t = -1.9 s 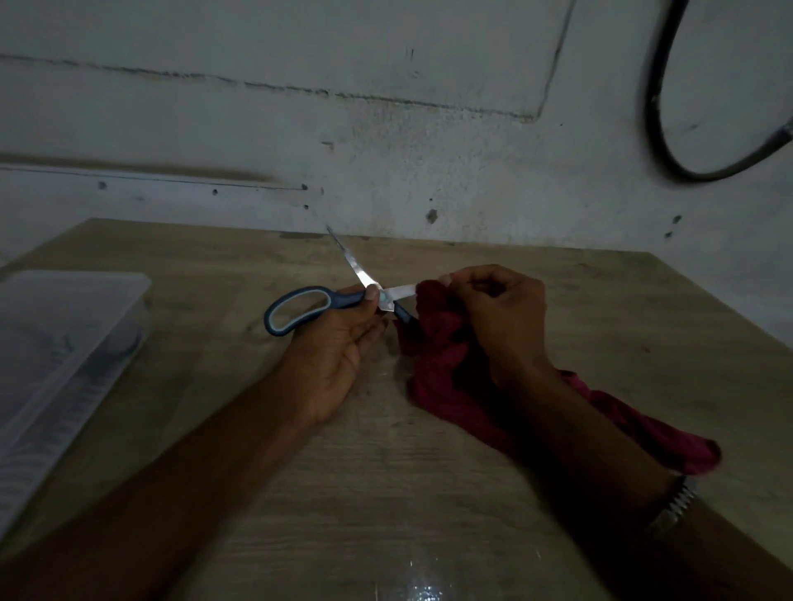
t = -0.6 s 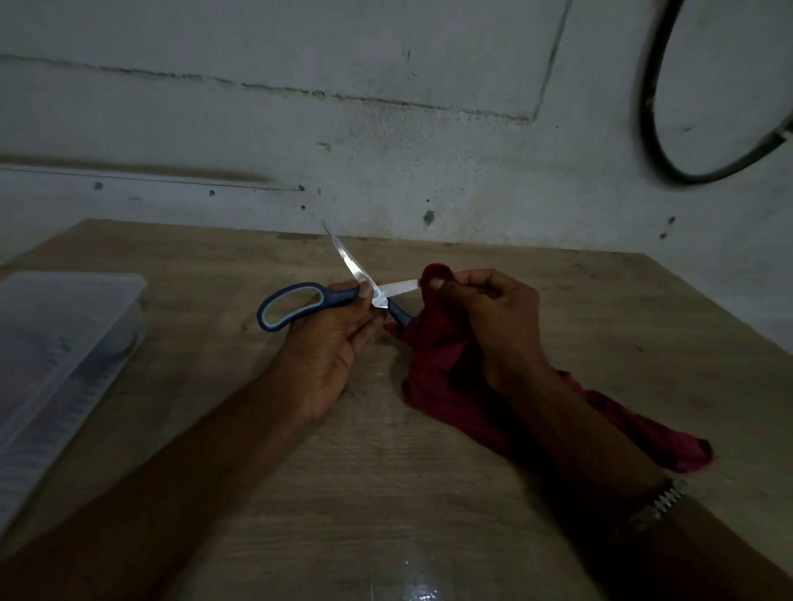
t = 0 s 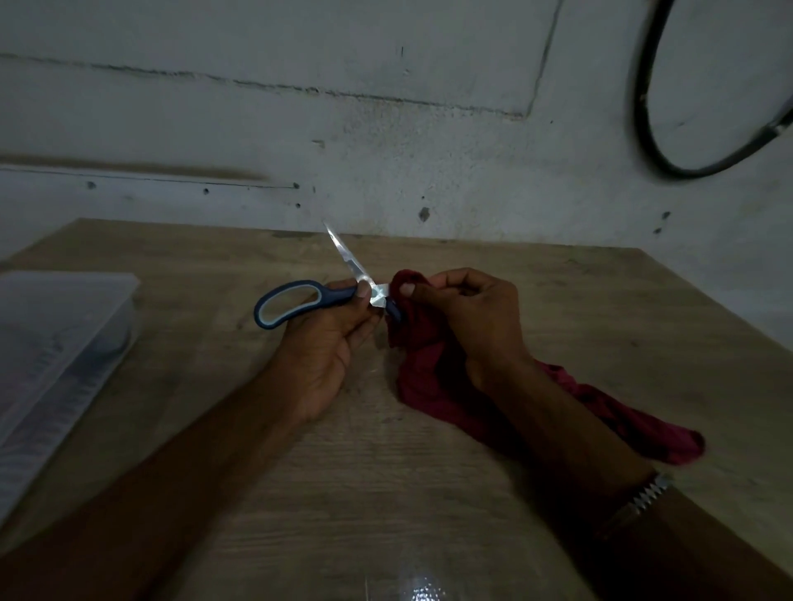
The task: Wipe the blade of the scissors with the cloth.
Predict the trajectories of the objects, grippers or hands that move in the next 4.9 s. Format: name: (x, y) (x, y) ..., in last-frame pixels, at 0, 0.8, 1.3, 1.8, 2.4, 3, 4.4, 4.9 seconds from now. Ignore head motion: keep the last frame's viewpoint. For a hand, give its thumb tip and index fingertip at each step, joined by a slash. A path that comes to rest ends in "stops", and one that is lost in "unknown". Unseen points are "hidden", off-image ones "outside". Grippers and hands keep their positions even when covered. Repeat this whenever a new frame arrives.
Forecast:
blue-handled scissors: (377, 295) (378, 294) (369, 288) (369, 289) (373, 281) (368, 285) (373, 304) (377, 314)
left hand: (367, 292)/(373, 282) (367, 291)/(368, 281) (363, 287)/(369, 277) (357, 286)/(362, 277) (367, 285)/(373, 275) (358, 282)/(361, 272) (373, 283)/(384, 283) (375, 295)/(383, 295)
right hand: (406, 292)/(424, 289) (442, 279)/(455, 284) (403, 284)/(433, 292) (437, 270)/(433, 273) (403, 278)/(400, 296) (438, 255)/(412, 282) (400, 273)/(415, 297) (398, 287)/(408, 303)

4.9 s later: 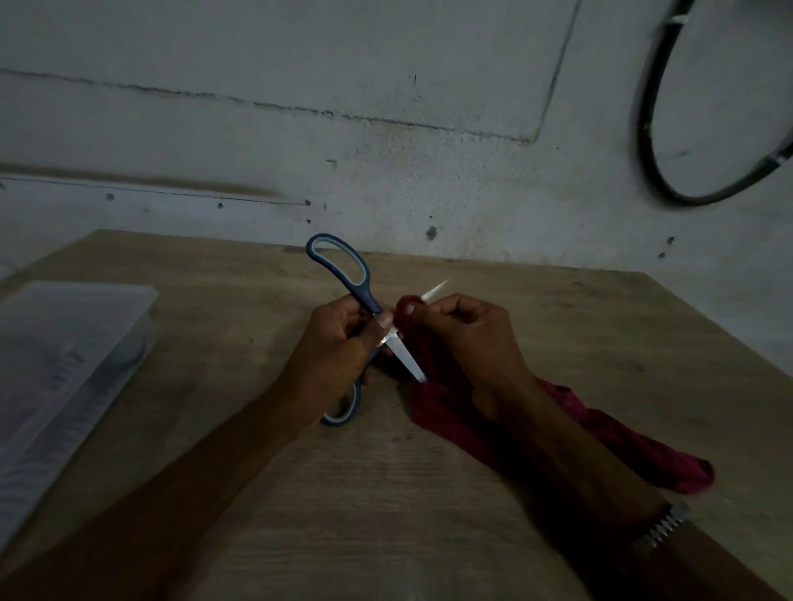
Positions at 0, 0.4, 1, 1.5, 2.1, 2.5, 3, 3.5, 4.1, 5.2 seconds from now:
right hand: (409, 306)/(418, 322) (432, 292)/(439, 306) (457, 288)/(460, 297) (422, 302)/(422, 299) (406, 314)/(408, 313) (443, 294)/(446, 290) (469, 280)/(474, 278) (420, 311)/(414, 307) (459, 287)/(454, 281) (442, 293)/(431, 307)

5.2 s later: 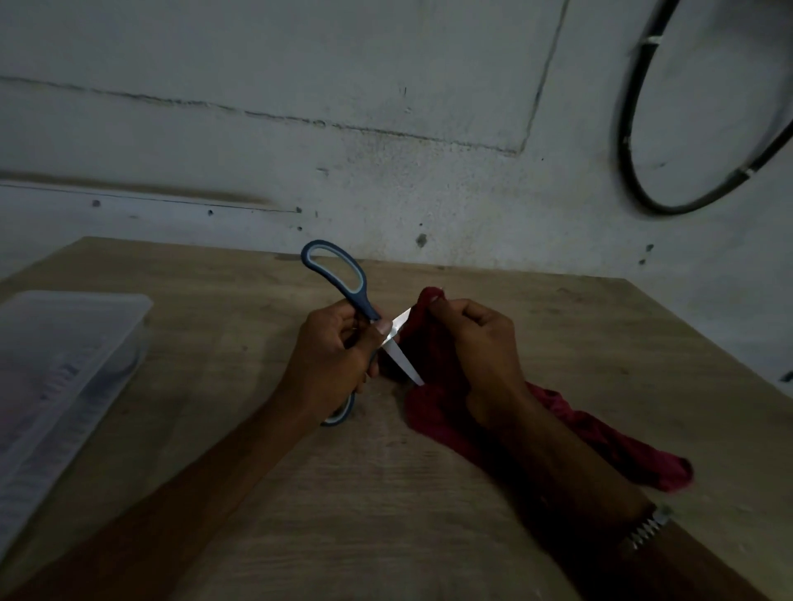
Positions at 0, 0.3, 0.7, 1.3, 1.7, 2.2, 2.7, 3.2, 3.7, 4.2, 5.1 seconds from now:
dark red cloth: (454, 403) (453, 407) (450, 409) (451, 407) (446, 410) (449, 414) (452, 409) (462, 404) (447, 411) (442, 421) (443, 419)
left hand: (384, 321)/(386, 322) (392, 323)/(396, 320) (391, 319)/(394, 323) (380, 316)/(385, 319) (386, 314)/(389, 315) (382, 318)/(388, 318) (377, 319)/(380, 313) (386, 322)/(388, 322) (382, 320)/(393, 315) (377, 324)/(385, 316) (364, 310)/(383, 320)
right hand: (435, 301)/(425, 315) (446, 294)/(421, 317) (431, 305)/(412, 314) (427, 289)/(407, 320) (413, 302)/(406, 301) (403, 317)/(403, 303) (396, 310)/(412, 290) (448, 288)/(449, 280) (407, 326)/(430, 297) (392, 334)/(413, 310) (395, 318)/(397, 313)

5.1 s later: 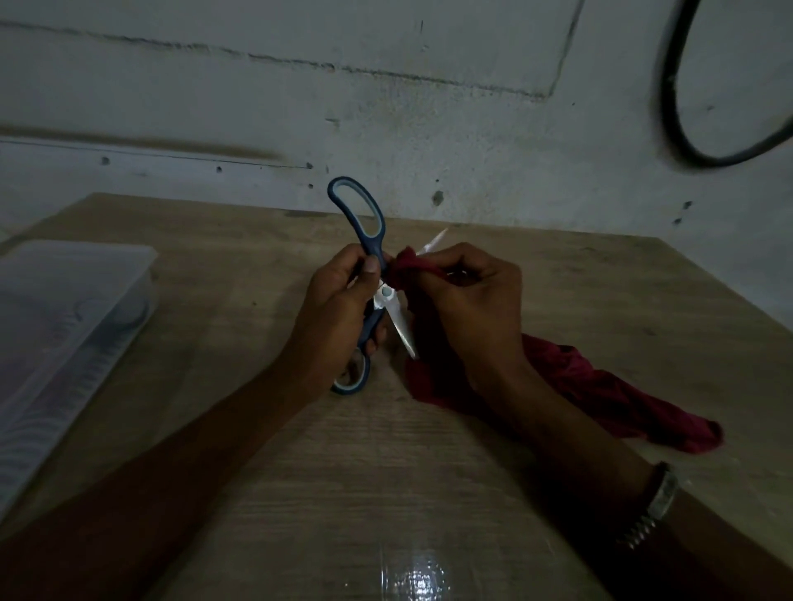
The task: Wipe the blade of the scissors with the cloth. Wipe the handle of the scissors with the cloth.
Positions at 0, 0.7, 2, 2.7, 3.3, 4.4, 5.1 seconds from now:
blue-handled scissors: (385, 292) (392, 293) (350, 261) (354, 280) (377, 302) (384, 264) (394, 275)
dark red cloth: (455, 374) (472, 362) (454, 387) (465, 365) (457, 372) (459, 362) (450, 370)
left hand: (373, 260)/(393, 272) (382, 263)/(393, 288) (338, 229)/(357, 244) (365, 253)/(371, 257) (388, 312)/(382, 283) (405, 268)/(354, 194) (401, 269)/(413, 283)
right hand: (406, 269)/(408, 265) (453, 246)/(461, 247) (395, 286)/(381, 256) (470, 244)/(461, 231) (398, 293)/(395, 276) (487, 219)/(455, 253) (436, 255)/(434, 241)

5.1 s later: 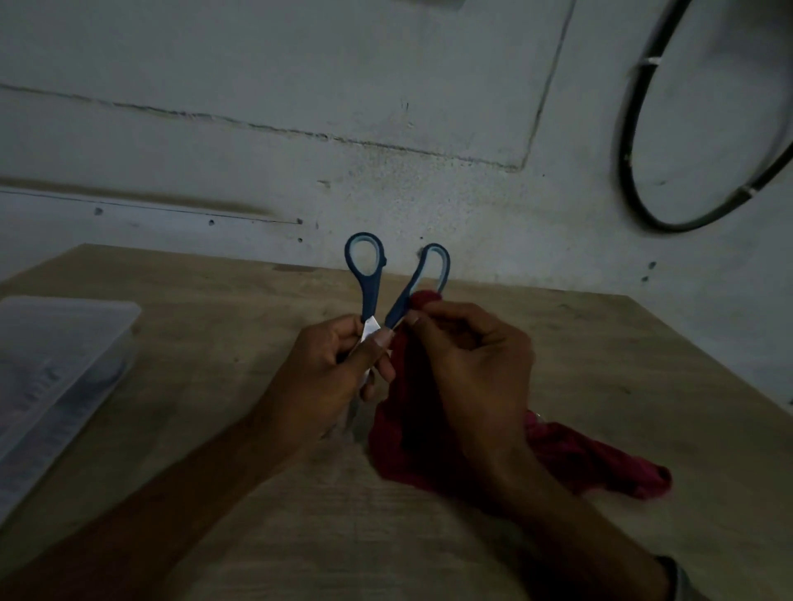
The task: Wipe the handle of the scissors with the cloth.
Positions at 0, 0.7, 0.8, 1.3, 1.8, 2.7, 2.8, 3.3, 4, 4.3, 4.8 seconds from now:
blue-handled scissors: (377, 337) (372, 350) (378, 347) (368, 359) (382, 371) (372, 366) (370, 367) (369, 363) (370, 367) (364, 365) (371, 365)
dark red cloth: (431, 434) (430, 450) (432, 439) (432, 462) (452, 424) (451, 442) (444, 446) (436, 459) (443, 448) (457, 441) (442, 435)
left hand: (384, 331)/(395, 345) (378, 324)/(395, 355) (381, 320)/(402, 351) (370, 331)/(386, 343) (388, 352)/(398, 365) (390, 350)/(385, 358) (389, 354)/(384, 363) (380, 355)/(377, 355) (382, 356)/(382, 354) (379, 348)/(378, 351) (383, 348)/(379, 352)
right hand: (417, 318)/(416, 305) (411, 323)/(405, 309) (428, 311)/(425, 299) (387, 353)/(381, 341) (453, 296)/(453, 283) (446, 309)/(435, 286) (435, 329)/(419, 305) (411, 352)/(397, 331) (434, 335)/(419, 316) (449, 308)/(437, 299) (443, 321)/(432, 312)

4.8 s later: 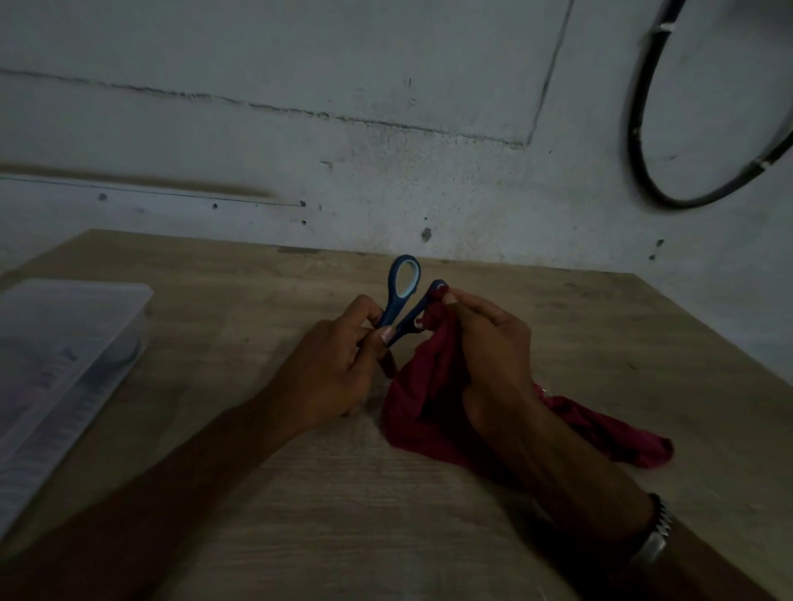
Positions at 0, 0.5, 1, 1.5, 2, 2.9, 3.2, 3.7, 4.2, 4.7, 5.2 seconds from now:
blue-handled scissors: (379, 342) (363, 331) (370, 333) (363, 324) (372, 333) (361, 326) (338, 306) (370, 345) (369, 338) (374, 348) (377, 357)
dark red cloth: (449, 409) (445, 431) (453, 425) (447, 426) (517, 413) (460, 426) (465, 408) (446, 437) (440, 431) (444, 419) (443, 422)
left hand: (390, 325)/(386, 330) (374, 314)/(374, 316) (382, 314)/(381, 318) (372, 307)/(374, 318) (383, 316)/(382, 322) (374, 313)/(372, 309) (339, 294)/(364, 300) (379, 345)/(381, 355) (378, 335)/(376, 348) (385, 341)/(383, 355) (384, 359)/(391, 365)
right hand: (449, 299)/(438, 290) (411, 327)/(393, 307) (433, 313)/(414, 305) (436, 299)/(427, 282) (400, 328)/(385, 321) (433, 306)/(422, 300) (496, 258)/(485, 238) (409, 303)/(403, 272) (399, 309)/(396, 289) (416, 288)/(416, 273) (409, 297)/(406, 275)

